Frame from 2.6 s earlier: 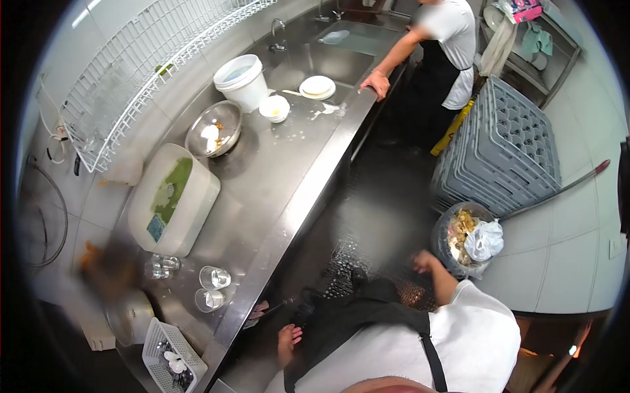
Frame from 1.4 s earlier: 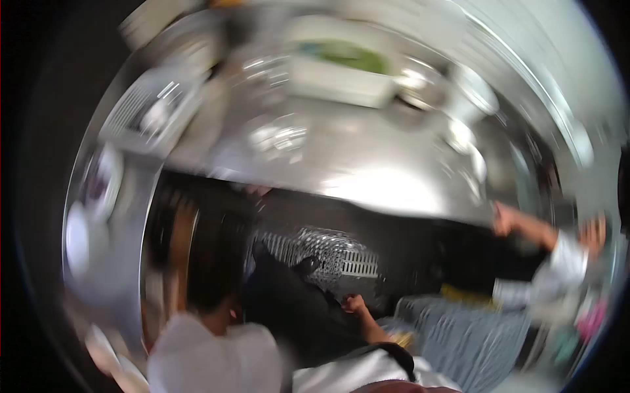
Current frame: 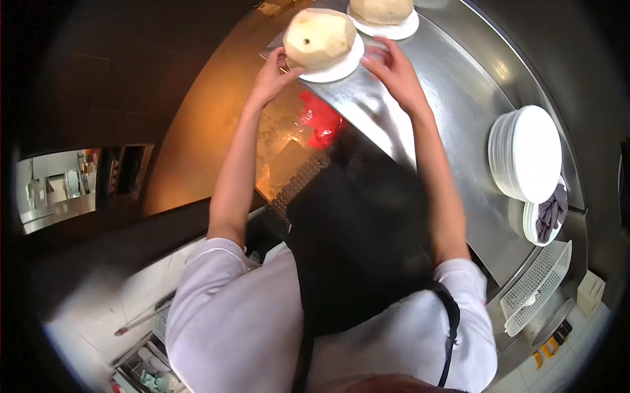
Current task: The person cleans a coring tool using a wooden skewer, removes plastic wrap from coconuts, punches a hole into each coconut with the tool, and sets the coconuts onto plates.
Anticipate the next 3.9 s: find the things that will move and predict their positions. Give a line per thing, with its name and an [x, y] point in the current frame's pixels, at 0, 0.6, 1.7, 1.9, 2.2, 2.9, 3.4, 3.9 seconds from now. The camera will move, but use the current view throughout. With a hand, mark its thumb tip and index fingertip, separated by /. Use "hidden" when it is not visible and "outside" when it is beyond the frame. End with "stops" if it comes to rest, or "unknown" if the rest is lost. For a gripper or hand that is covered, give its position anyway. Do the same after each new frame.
peeled pale coconut: [319, 39] [308, 22] [320, 38] [321, 39] [317, 46] [308, 54] [265, 28] [291, 33]
small white plate: [329, 61] [329, 61] [329, 61] [326, 59] [325, 68] [313, 78] [268, 48] [295, 53]
left hand: [300, 72]/[285, 51] [300, 30]/[289, 3] [288, 38]/[281, 29] [292, 16]/[302, 27] [295, 19]/[309, 29] [271, 28]/[284, 39] [216, 12]/[233, 18] [253, 6]/[266, 20]
right hand: [366, 65]/[378, 46] [320, 5]/outside [369, 23]/[379, 32] [363, 27]/[360, 48] [358, 38]/[359, 57] [342, 55]/[340, 62] [299, 40]/[307, 47] [322, 43]/[327, 51]

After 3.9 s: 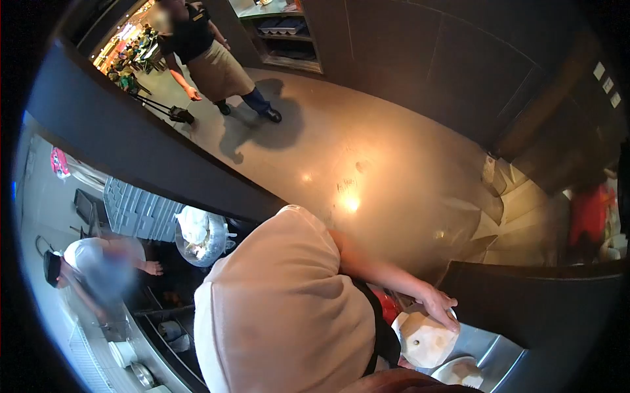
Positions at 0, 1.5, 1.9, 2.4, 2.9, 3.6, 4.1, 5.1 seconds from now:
peeled pale coconut: [428, 340] [411, 371] stops
small white plate: [413, 332] [402, 362] stops
left hand: [455, 330]/[452, 302] [315, 325]/[322, 318] [317, 358]/[325, 346] [310, 329]/[311, 323] [337, 310]/[335, 306] [333, 318]/[337, 321] [251, 305]/[259, 304] outside/[299, 392]
right hand: [423, 349]/[420, 343] [396, 390]/[396, 387] [344, 388]/[342, 384] [355, 384]/[354, 378] [349, 360]/[350, 354] [356, 316]/[359, 311] [310, 339]/[307, 328] [302, 383]/[302, 380]

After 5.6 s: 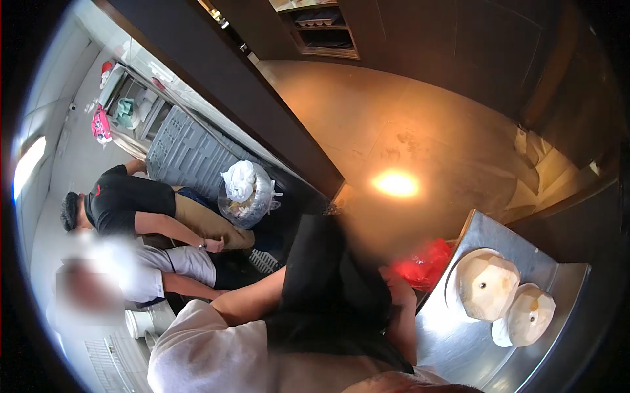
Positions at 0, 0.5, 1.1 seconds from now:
left hand: [348, 246]/[361, 250] [302, 259]/[306, 261] [199, 353]/[205, 357]
right hand: [369, 273]/[359, 267] [379, 250]/[371, 246] [354, 229]/[356, 232]

